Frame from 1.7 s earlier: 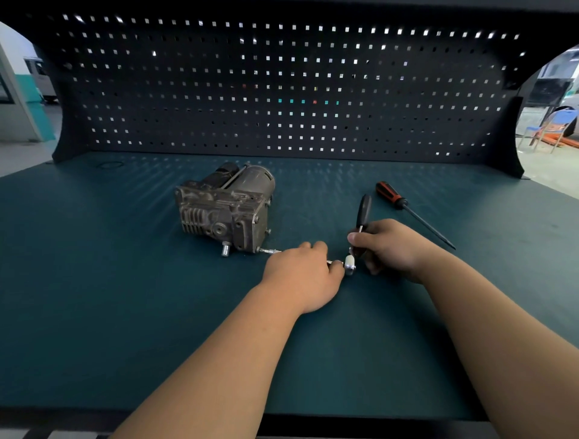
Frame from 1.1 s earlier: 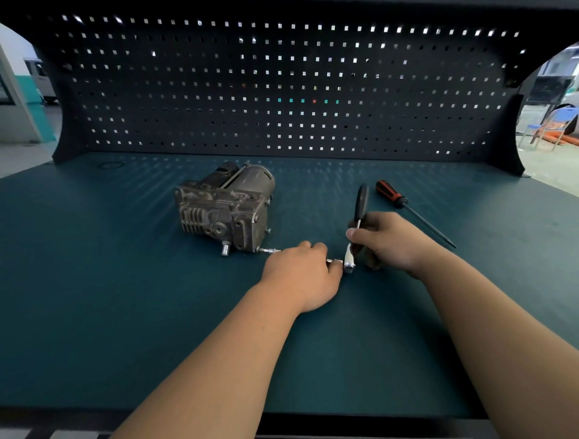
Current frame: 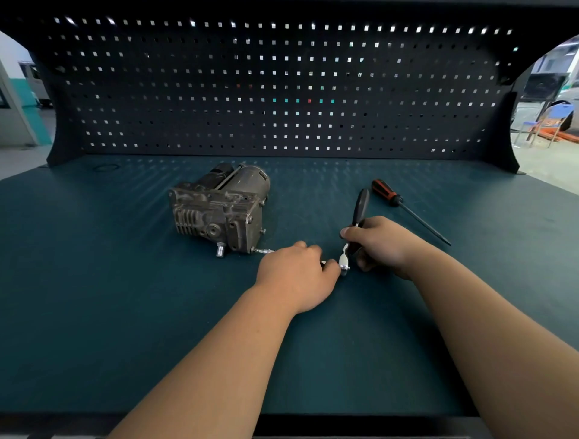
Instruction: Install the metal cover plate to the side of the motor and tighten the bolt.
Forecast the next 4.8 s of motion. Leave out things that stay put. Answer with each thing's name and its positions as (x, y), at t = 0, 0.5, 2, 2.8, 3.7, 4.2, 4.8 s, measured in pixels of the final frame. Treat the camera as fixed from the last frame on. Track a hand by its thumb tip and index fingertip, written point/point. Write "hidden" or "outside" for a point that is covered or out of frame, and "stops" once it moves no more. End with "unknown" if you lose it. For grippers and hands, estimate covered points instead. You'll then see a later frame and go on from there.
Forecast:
right hand: (340, 230)/(346, 243) (340, 232)/(349, 256) (339, 233)/(346, 251) (339, 235)/(336, 243) (340, 230)/(347, 257) (347, 250)/(345, 250) (340, 233)/(344, 246)

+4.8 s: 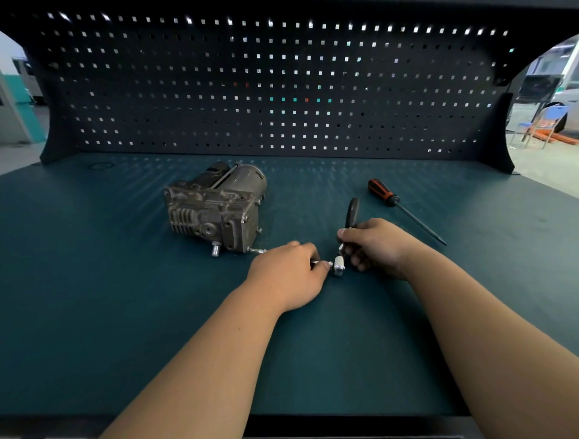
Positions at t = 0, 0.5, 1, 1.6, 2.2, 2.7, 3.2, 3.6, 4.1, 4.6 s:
ratchet wrench with black handle and extension bar: (348, 227) (349, 223) (350, 232) (348, 230) (354, 234) (351, 227) (350, 224) (352, 242) (352, 227) (350, 225)
right hand: (336, 233)/(340, 246) (336, 230)/(339, 242) (340, 250)/(336, 245) (340, 236)/(341, 250) (350, 251)/(340, 248) (336, 237)/(335, 247) (338, 238)/(335, 244) (339, 261)/(327, 249) (337, 236)/(335, 240) (338, 231)/(337, 242)

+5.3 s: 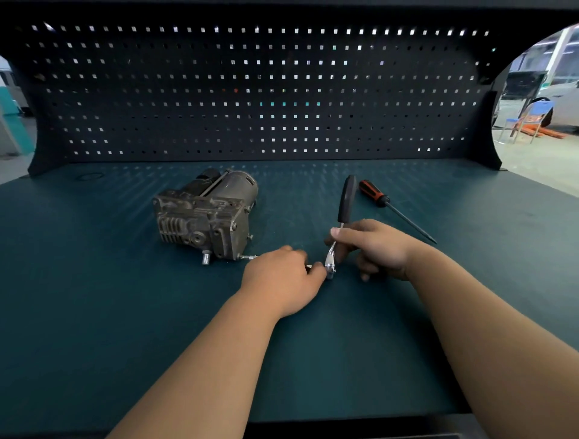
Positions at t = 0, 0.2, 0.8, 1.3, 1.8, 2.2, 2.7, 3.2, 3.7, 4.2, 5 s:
ratchet wrench with black handle and extension bar: (341, 225) (343, 230) (348, 219) (342, 221) (342, 226) (342, 218) (342, 217) (344, 234) (341, 216) (341, 213) (344, 235)
left hand: (319, 258)/(298, 273) (322, 262)/(301, 274) (321, 244)/(313, 244) (318, 242)/(313, 243) (316, 240)/(312, 238) (318, 247)/(309, 244) (319, 246)/(308, 246) stops
right hand: (327, 232)/(327, 250) (325, 253)/(328, 263) (333, 232)/(334, 237) (328, 232)/(329, 236) (325, 239)/(323, 233) (328, 234)/(330, 236) (330, 226)/(332, 236) (329, 246)/(330, 239) (333, 220)/(336, 235) (333, 218)/(337, 231) (329, 249)/(333, 242)

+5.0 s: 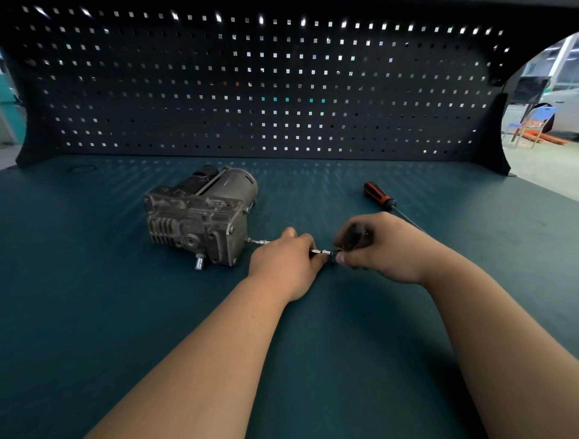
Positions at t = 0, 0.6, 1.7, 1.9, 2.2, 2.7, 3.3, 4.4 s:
ratchet wrench with black handle and extension bar: (349, 242) (346, 216) (347, 216) (346, 219) (346, 219) (346, 215) (351, 225) (344, 214)
right hand: (334, 258)/(338, 249) (336, 218)/(339, 237) (337, 221)/(341, 232) (337, 222)/(340, 243) (336, 224)/(340, 242) (342, 217)/(345, 231) (343, 233)/(343, 233) (322, 246)/(330, 257)

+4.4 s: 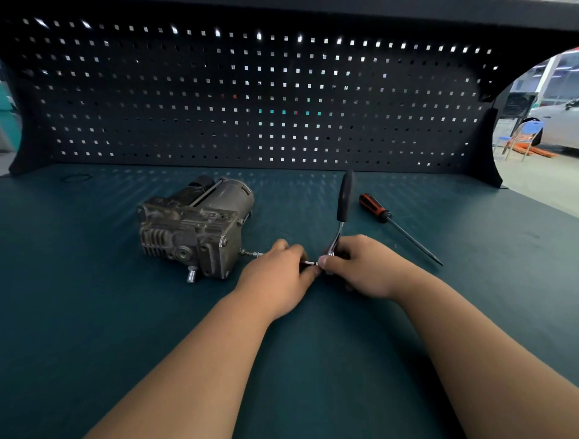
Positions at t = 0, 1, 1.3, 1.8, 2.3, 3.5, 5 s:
ratchet wrench with black handle and extension bar: (340, 226) (341, 222) (338, 231) (341, 261) (343, 225) (342, 256) (342, 238)
left hand: (318, 263)/(303, 258) (216, 211)/(214, 201) (227, 212)/(218, 202) (231, 234)/(224, 202) stops
right hand: (318, 258)/(326, 270) (317, 243)/(320, 260) (318, 256)/(317, 260) (320, 273)/(326, 260) (324, 236)/(331, 267) (325, 267)/(321, 248) (321, 253)/(330, 264)

